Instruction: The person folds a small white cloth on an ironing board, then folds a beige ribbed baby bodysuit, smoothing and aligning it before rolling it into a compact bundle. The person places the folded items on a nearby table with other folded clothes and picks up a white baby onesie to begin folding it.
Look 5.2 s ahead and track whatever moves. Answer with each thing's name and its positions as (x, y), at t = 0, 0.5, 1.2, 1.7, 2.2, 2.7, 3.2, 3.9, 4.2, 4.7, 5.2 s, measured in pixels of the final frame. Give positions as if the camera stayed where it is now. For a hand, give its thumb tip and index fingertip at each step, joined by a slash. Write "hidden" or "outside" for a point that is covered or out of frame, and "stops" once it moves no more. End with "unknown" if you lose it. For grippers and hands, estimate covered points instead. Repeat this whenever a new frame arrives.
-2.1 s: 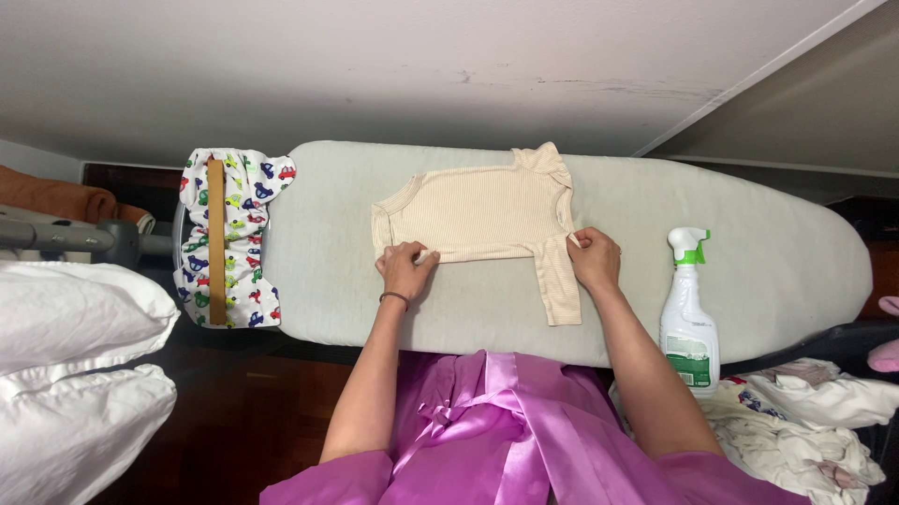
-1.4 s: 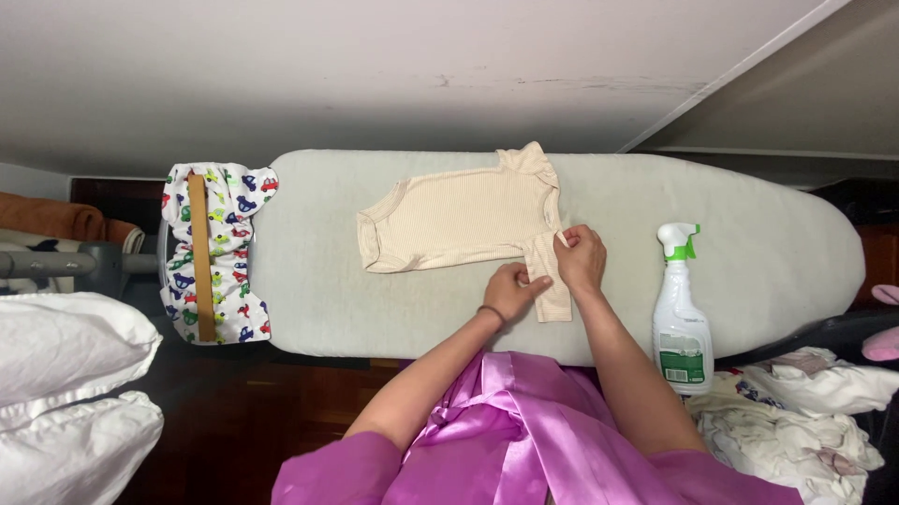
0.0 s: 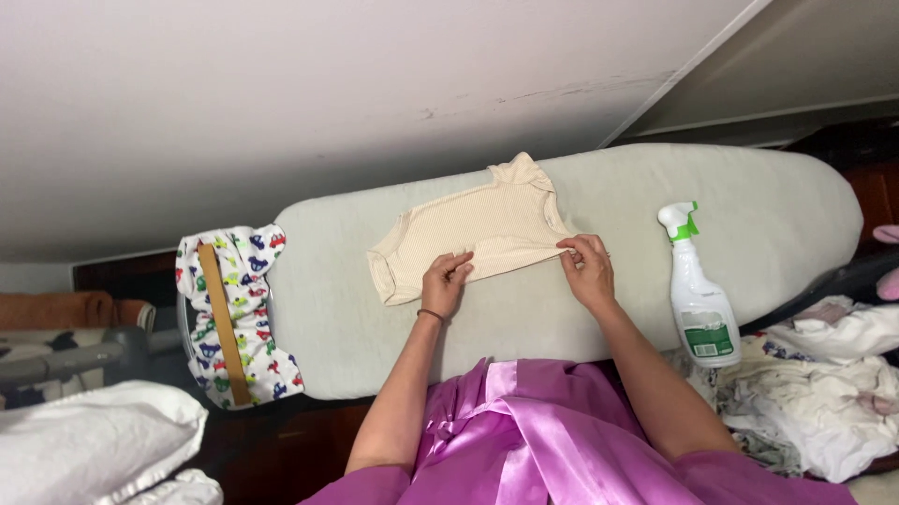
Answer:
beige ribbed baby bodysuit: (471, 231) (475, 228) (473, 227) (470, 226) (470, 228) (471, 227) (471, 231) (475, 235) (476, 238) (475, 245) (498, 244)
left hand: (469, 265)/(469, 252) (472, 271)/(467, 248) (514, 234)/(523, 230) (514, 237)/(515, 234) (506, 248)/(511, 233) (485, 277)/(484, 247) (439, 276)/(419, 248) (413, 225)/(411, 216) (410, 237)/(416, 230) (429, 229)/(434, 226) (543, 161)/(532, 172)
right hand: (565, 256)/(560, 247) (563, 262)/(560, 259) (566, 252)/(572, 244) (568, 251)/(576, 242) (562, 246)/(574, 234) (494, 268)/(488, 242) (499, 265)/(498, 236) (519, 173)/(535, 164) (533, 179)/(538, 175) (526, 203)/(530, 193) (522, 204)/(527, 197)

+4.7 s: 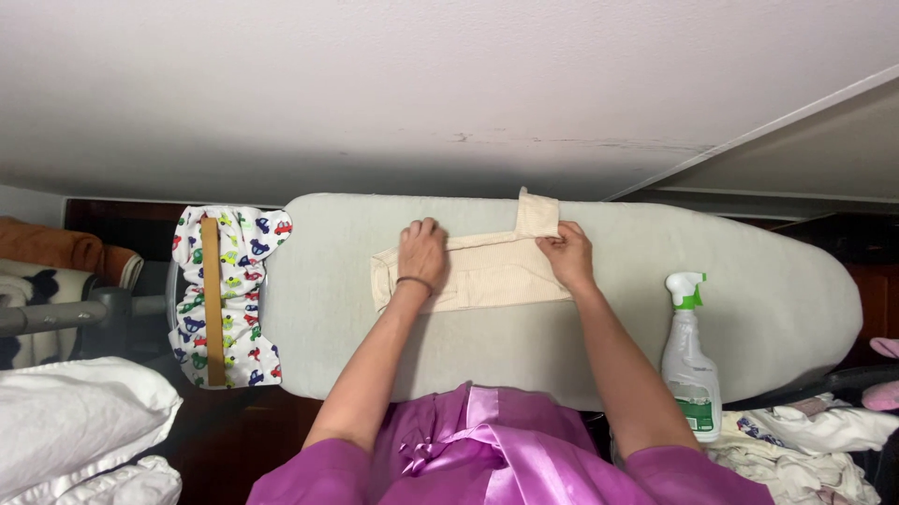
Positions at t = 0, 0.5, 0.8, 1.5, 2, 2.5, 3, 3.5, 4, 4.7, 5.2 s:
beige ribbed baby bodysuit: (480, 271) (503, 276) (502, 275) (481, 273) (480, 271) (479, 270) (483, 270) (475, 270) stops
left hand: (438, 246)/(443, 243) (565, 204)/(551, 210) (528, 177)/(515, 176) (472, 262)/(463, 259) (459, 251)/(450, 246) (460, 249)/(447, 250) (473, 252)/(472, 250) (511, 268)/(516, 235) (505, 266)/(511, 240) (437, 271)/(425, 243) (376, 286)/(370, 282)
right hand: (539, 240)/(545, 231) (536, 242)/(542, 236) (535, 240)/(542, 233) (540, 250)/(539, 234) (542, 228)/(549, 227) (540, 228)/(550, 224) (545, 223)/(554, 220) (546, 227)/(556, 224) (510, 250)/(514, 225) (501, 253)/(515, 223) (444, 303)/(460, 257)

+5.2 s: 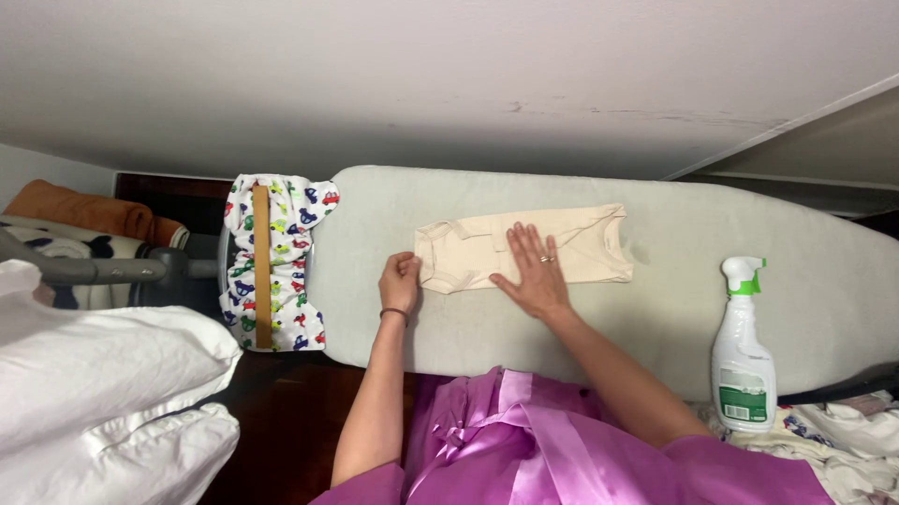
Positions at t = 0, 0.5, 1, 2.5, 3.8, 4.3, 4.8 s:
beige ribbed baby bodysuit: (517, 248) (527, 249) (550, 244) (551, 249) (543, 297) (547, 291) (518, 286)
left hand: (417, 259)/(411, 255) (434, 261)/(428, 248) (495, 258)/(491, 243) (470, 244)/(511, 238) (572, 258)/(578, 215) (519, 241)/(504, 237) (457, 271)/(444, 270)
right hand: (488, 277)/(506, 231) (459, 274)/(465, 237) (531, 258)/(528, 239) (473, 287)/(485, 256) (545, 368)/(524, 355) (616, 340)/(599, 338) (588, 254)/(587, 273)

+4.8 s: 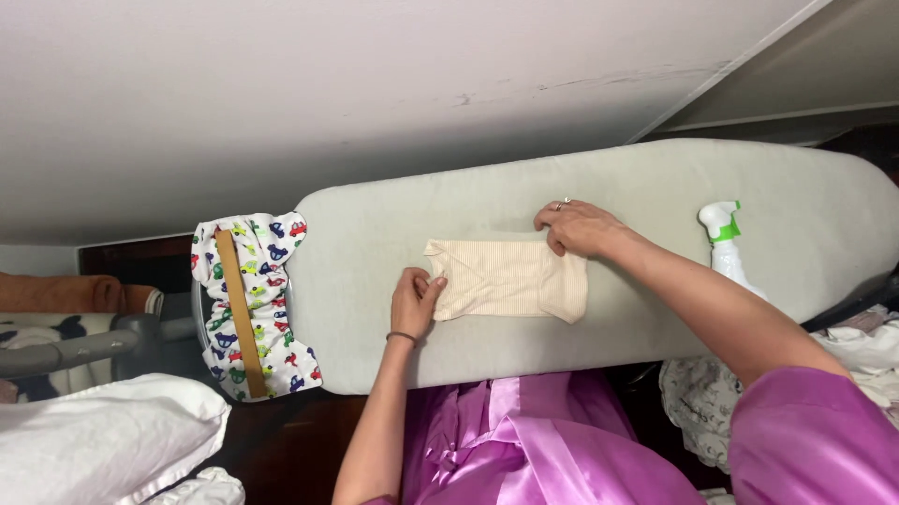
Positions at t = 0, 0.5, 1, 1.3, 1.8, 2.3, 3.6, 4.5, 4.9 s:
left hand: (441, 277)/(428, 278) (546, 288)/(549, 273) (570, 309)/(563, 263) (569, 317)/(550, 326) (570, 316)/(565, 325) (559, 305)/(532, 308) (578, 331)/(570, 307) (572, 318)/(569, 313) (528, 294)/(525, 283)
right hand: (567, 233)/(570, 252) (582, 274)/(579, 250) (580, 253)/(573, 237) (574, 252)/(575, 235) (575, 248)/(576, 243) (565, 245)/(571, 243) (575, 272)/(562, 250) (572, 319)/(564, 251) (582, 307)/(588, 238)

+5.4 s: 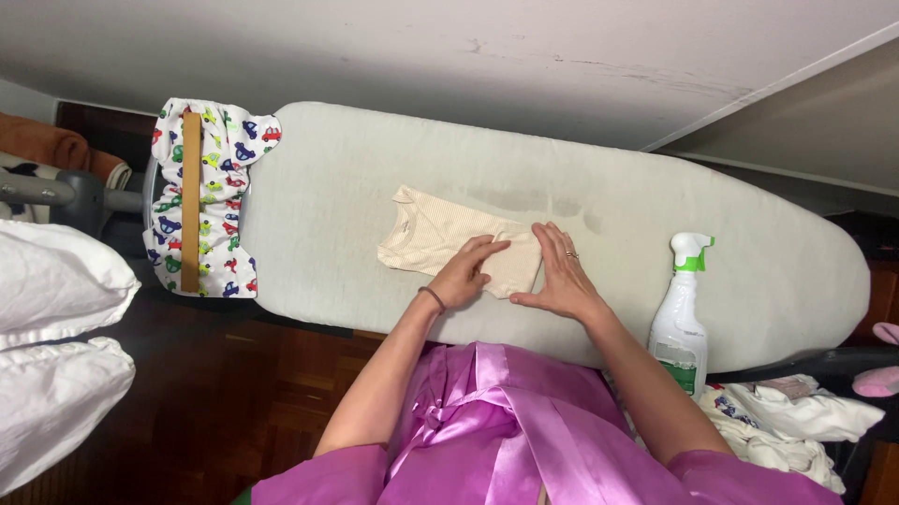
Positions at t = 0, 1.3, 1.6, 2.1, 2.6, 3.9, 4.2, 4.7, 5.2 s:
beige ribbed baby bodysuit: (459, 238) (459, 239) (459, 237) (463, 240) (467, 245) (491, 249) (491, 251) (498, 252) (498, 250)
left hand: (486, 280)/(508, 246) (522, 272)/(527, 237) (490, 287)/(507, 253) (409, 273)/(381, 234) (408, 248)/(397, 222) (462, 223)/(468, 195) (470, 219)/(462, 206) (487, 213)/(484, 210) (488, 234)/(490, 225)
right hand: (509, 303)/(533, 229) (483, 262)/(506, 219) (480, 268)/(496, 225) (478, 260)/(496, 224) (415, 236)/(430, 206) (445, 272)/(468, 281) (447, 265)/(470, 273) (468, 277)/(496, 274) (469, 276)/(493, 278)

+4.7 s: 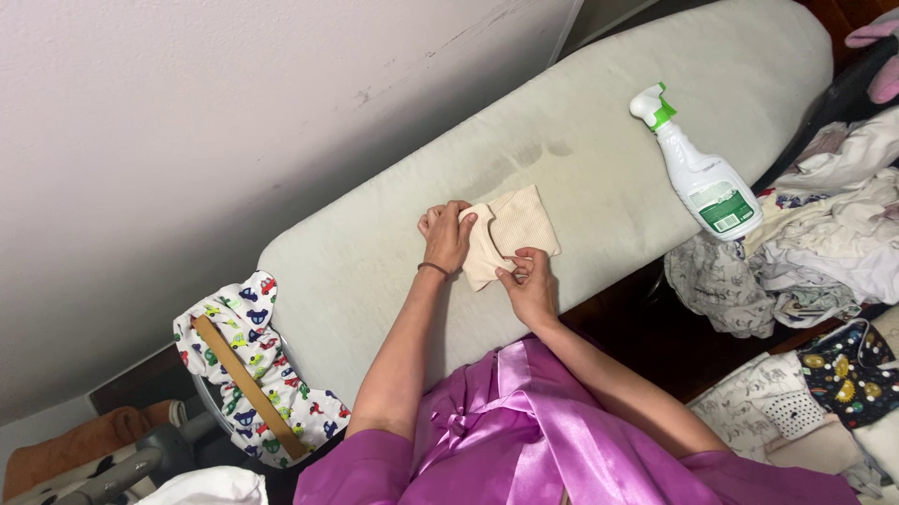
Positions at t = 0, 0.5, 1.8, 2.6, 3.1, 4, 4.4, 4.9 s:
beige ribbed baby bodysuit: (507, 234) (506, 232) (514, 241) (511, 241) (513, 239) (488, 236) (483, 237) (508, 238)
left hand: (474, 212)/(470, 211) (488, 227)/(484, 219) (510, 248)/(484, 235) (486, 259)/(488, 235) (486, 264)/(491, 229) (481, 262)/(489, 232) (477, 261)/(474, 224) (486, 240)/(493, 229)
right hand: (501, 271)/(520, 252) (501, 270)/(520, 256) (524, 237)/(536, 243) (525, 241)/(542, 240) (530, 225)/(544, 239) (486, 254)/(491, 240) (483, 248)/(485, 232) (533, 241)/(530, 220)

